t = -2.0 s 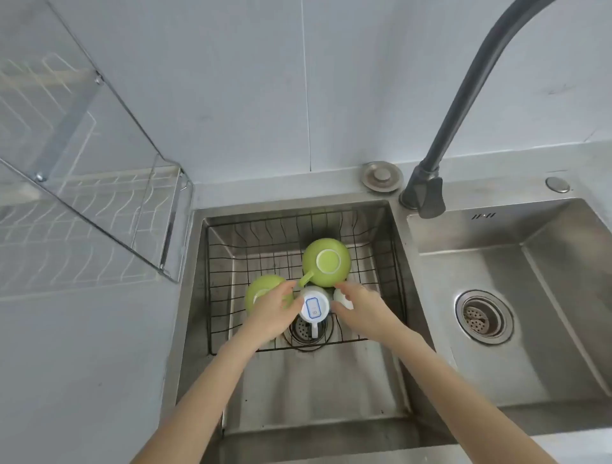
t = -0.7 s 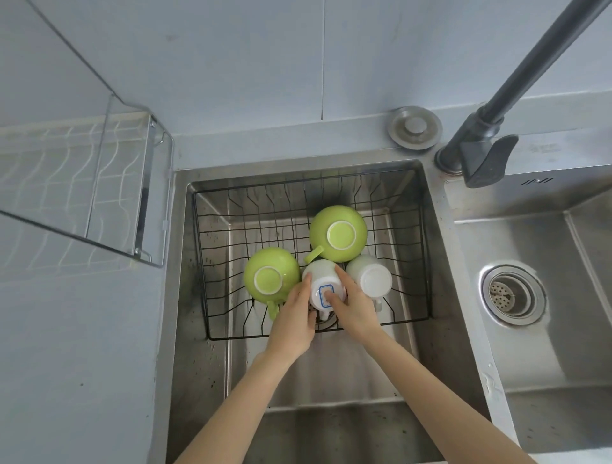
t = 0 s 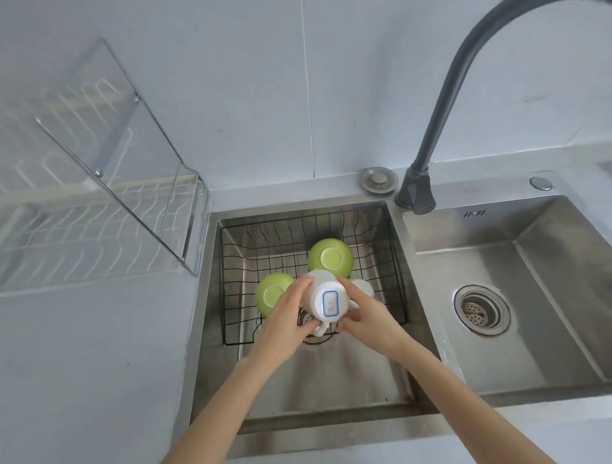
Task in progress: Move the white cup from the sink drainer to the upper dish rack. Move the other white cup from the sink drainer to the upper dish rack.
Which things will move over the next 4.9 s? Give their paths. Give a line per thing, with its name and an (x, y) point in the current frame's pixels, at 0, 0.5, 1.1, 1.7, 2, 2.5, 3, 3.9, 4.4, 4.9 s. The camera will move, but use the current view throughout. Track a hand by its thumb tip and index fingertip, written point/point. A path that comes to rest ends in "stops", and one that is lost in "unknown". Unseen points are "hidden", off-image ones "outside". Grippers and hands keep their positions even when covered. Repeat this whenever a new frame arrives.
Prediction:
white cup with blue-bordered sticker: (325, 298) (302, 314) (181, 312) outside outside (30, 117) (71, 144) stops
left hand: (323, 318)/(312, 276) (303, 339)/(287, 290) (171, 336)/(163, 279) outside outside (3, 135)/(10, 99) (42, 156)/(54, 128) outside/(15, 38) (214, 178)/(225, 138) (318, 249)/(314, 224)
right hand: (340, 321)/(333, 277) (309, 340)/(303, 285) (181, 330)/(180, 267) outside outside (0, 114)/(17, 75) (43, 139)/(64, 104) (63, 108)/(73, 57) (295, 185)/(298, 151) (376, 249)/(374, 223)

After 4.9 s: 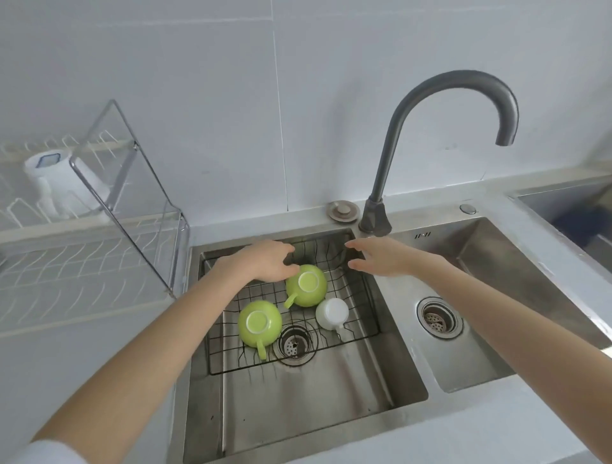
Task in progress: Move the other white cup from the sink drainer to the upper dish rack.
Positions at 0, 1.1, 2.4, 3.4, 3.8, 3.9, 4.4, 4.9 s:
plain white cup: (332, 314) (333, 312) (329, 296) (193, 307) (48, 297) (7, 289) outside outside
left hand: (301, 266)/(295, 247) (328, 325)/(321, 297) (330, 313)/(320, 276) (174, 331)/(170, 275) (8, 330)/(11, 259) outside outside outside
right hand: (348, 262)/(345, 243) (334, 307)/(335, 294) (342, 303)/(328, 275) (186, 324)/(185, 279) (20, 314)/(32, 260) outside outside outside

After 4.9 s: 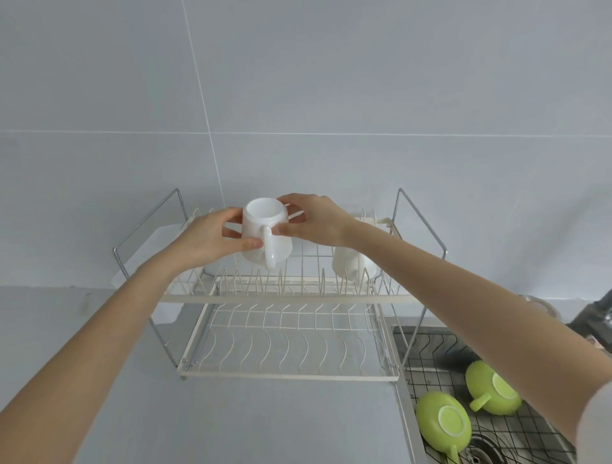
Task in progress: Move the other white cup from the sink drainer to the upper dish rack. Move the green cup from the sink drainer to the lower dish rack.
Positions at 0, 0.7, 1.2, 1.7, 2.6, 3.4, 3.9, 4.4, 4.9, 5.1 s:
plain white cup: (266, 232) (256, 250) stops
left hand: (262, 242)/(259, 213) (257, 256)/(252, 231) (253, 263)/(247, 238) (245, 259)/(240, 227) (432, 258)/(404, 190) outside/(574, 272) (590, 369)/(547, 317) (538, 385)/(501, 349) (506, 379)/(475, 362) (498, 380)/(471, 367)
right hand: (271, 230)/(273, 203) (259, 249)/(265, 226) (258, 254)/(265, 229) (264, 252)/(272, 220) (481, 259)/(491, 190) outside outside/(603, 318) (562, 394)/(553, 370) (524, 394)/(520, 384) (516, 390)/(514, 387)

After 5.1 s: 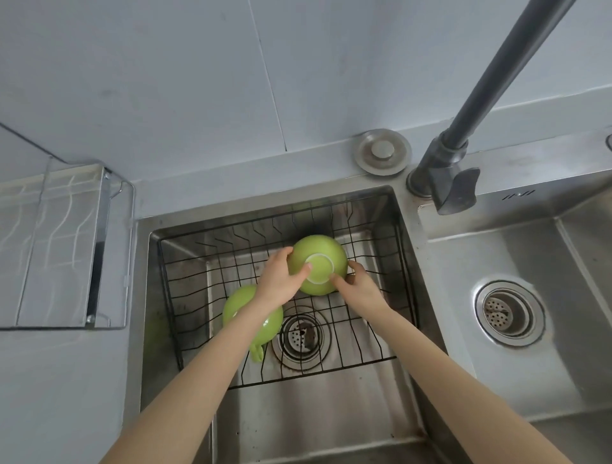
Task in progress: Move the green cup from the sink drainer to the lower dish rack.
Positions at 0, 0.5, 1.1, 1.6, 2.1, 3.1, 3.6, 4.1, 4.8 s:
round green cup: (318, 265) (317, 266) (324, 273) (323, 302) (246, 376) outside outside (32, 270) (33, 267)
left hand: (311, 265)/(293, 249) (310, 268)/(295, 252) (311, 279)/(296, 263) (284, 323)/(277, 282) outside/(179, 360) outside outside (5, 309)/outside (5, 305)/outside
right hand: (330, 274)/(343, 261) (330, 272)/(345, 260) (336, 277)/(354, 257) (344, 305)/(351, 274) outside/(267, 337) outside outside outside/(35, 231) outside/(45, 229)

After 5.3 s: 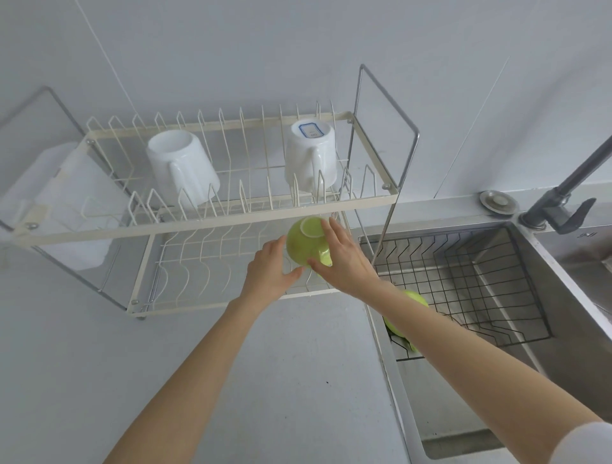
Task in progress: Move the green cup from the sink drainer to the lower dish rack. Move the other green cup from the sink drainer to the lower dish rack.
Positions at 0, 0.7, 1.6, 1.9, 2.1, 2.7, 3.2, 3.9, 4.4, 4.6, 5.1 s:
round green cup: (406, 312) (406, 312) (406, 312) (409, 311) (404, 314) (399, 318) (411, 312) (437, 308) (430, 317) (413, 322) (330, 332)
left hand: (304, 266)/(283, 233) (340, 316)/(326, 284) (443, 309)/(422, 288) (432, 310)/(413, 296) (421, 309)/(405, 300) (410, 309)/(394, 305) (419, 304)/(398, 290) (451, 321)/(425, 284) (450, 351)/(414, 292) (426, 360)/(396, 298) (325, 369)/(304, 307)
right hand: (307, 256)/(322, 215) (385, 320)/(388, 276) (468, 309)/(461, 279) (450, 310)/(445, 286) (438, 313)/(434, 292) (421, 309)/(421, 295) (433, 305)/(432, 293) (468, 296)/(458, 289) (458, 315)/(451, 293) (437, 338)/(433, 293) (335, 349)/(348, 300)

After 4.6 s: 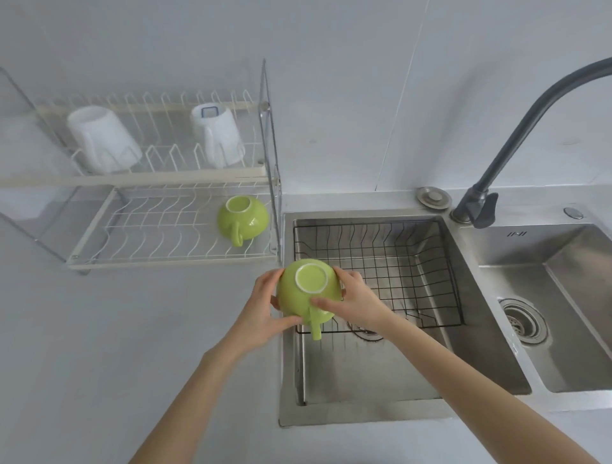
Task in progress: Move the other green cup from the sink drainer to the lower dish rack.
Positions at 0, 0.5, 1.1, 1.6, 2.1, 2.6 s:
round green cup: (309, 291) (227, 292) (164, 247) (158, 228) (154, 226) (147, 222)
left hand: (302, 319)/(288, 266) (210, 318)/(203, 266) (155, 267)/(147, 224) (155, 242)/(148, 213) (150, 240)/(146, 211) (138, 248)/(128, 210)
right hand: (309, 299)/(327, 266) (213, 299)/(244, 263) (150, 247)/(186, 223) (148, 223)/(178, 212) (145, 222)/(177, 214) (157, 238)/(177, 213)

